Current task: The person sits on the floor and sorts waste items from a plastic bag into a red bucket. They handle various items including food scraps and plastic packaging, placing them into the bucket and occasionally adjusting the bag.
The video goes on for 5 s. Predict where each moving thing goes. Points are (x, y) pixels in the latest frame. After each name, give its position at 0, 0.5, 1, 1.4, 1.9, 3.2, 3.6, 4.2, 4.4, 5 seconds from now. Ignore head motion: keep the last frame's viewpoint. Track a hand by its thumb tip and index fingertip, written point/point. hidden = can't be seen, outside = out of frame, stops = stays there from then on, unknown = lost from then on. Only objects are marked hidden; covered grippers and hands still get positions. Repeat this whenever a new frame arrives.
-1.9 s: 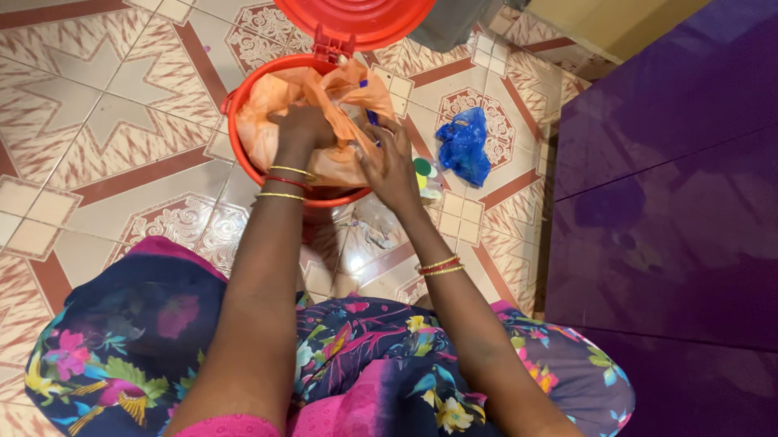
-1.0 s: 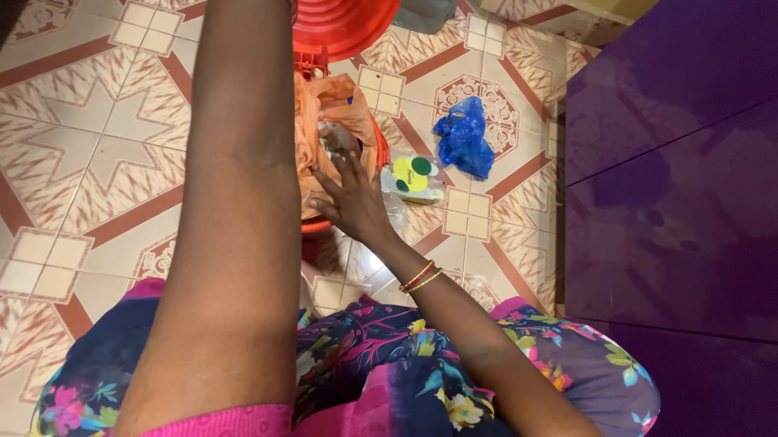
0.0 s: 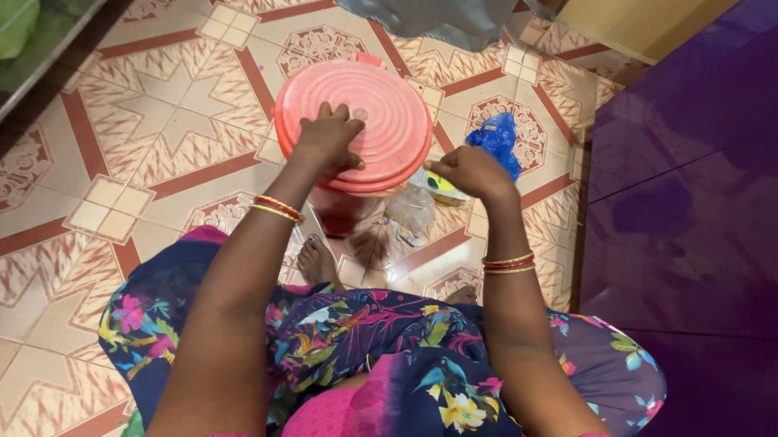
red plastic pedal bin: (350, 164) (350, 164) (350, 164) (350, 164) (349, 160) (394, 169) (376, 164) (372, 158) (366, 152) (355, 153)
round red bin lid: (356, 119) (355, 123) (356, 116) (351, 118) (350, 117) (407, 131) (384, 122) (383, 119) (381, 117) (375, 115)
left hand: (360, 169)/(360, 128) (364, 143)/(357, 114) (358, 133)/(342, 101) (343, 129)/(329, 103) (311, 116)/(262, 110) (361, 169)/(349, 182) (312, 112)/(308, 127) (354, 131)/(303, 112) (344, 119)/(303, 111) (338, 111)/(298, 110)
right hand: (426, 168)/(440, 172) (362, 187)/(377, 141) (354, 160)/(366, 125) (361, 157)/(373, 124) (377, 151)/(409, 126) (462, 154)/(457, 163) (414, 194)/(415, 210) (438, 149)/(440, 163) (427, 152)/(433, 171) (411, 145)/(436, 118)

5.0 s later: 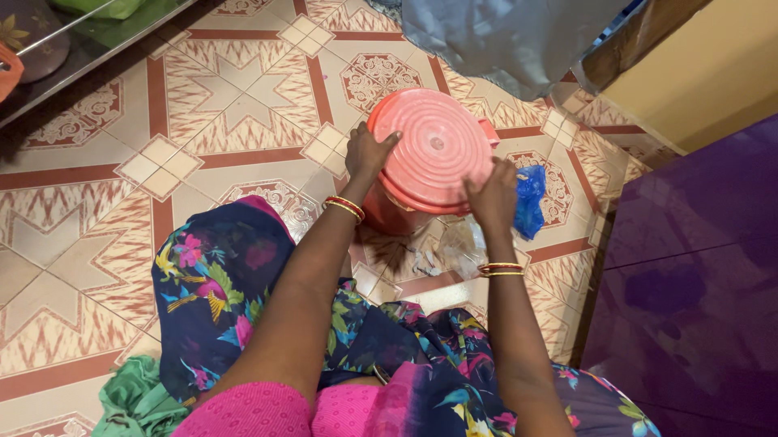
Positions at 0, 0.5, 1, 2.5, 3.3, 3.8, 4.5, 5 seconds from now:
red plastic pedal bin: (416, 180) (419, 191) (419, 191) (419, 191) (419, 191) (421, 194) (429, 202) (444, 195)
round red bin lid: (434, 147) (432, 144) (438, 154) (443, 155) (444, 155) (442, 156) (446, 165) (492, 127)
left hand: (401, 136)/(363, 127) (400, 134)/(359, 134) (408, 156)/(371, 162) (423, 152)/(401, 121) (418, 151)/(397, 121) (416, 148)/(373, 120) (392, 149)/(368, 166) (435, 108)/(442, 109)
right hand: (461, 182)/(491, 164) (403, 212)/(429, 161) (437, 198)/(448, 169) (473, 186)/(496, 172) (467, 182)/(487, 167) (484, 190)/(491, 186) (484, 223)/(500, 195) (539, 188)/(545, 175)

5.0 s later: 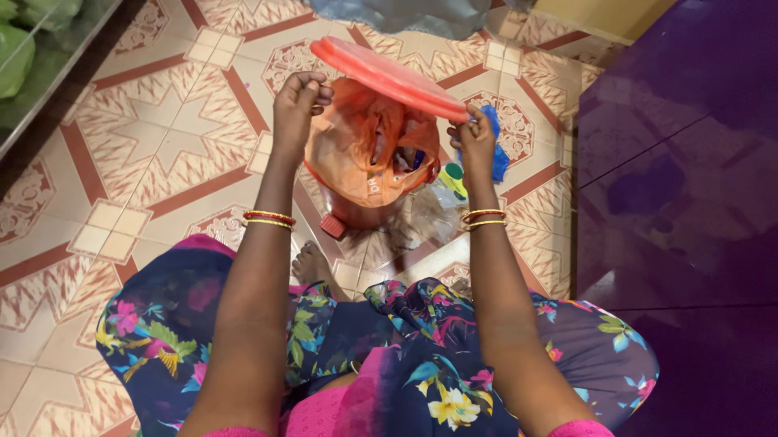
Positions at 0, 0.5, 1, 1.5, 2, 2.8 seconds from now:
round red bin lid: (391, 80) (415, 56) (443, 27) stops
right hand: (462, 123)/(465, 108) (425, 132)/(449, 103) (402, 178)/(410, 139) (428, 177)/(436, 153) (420, 168)/(427, 147) (406, 173)/(429, 141)

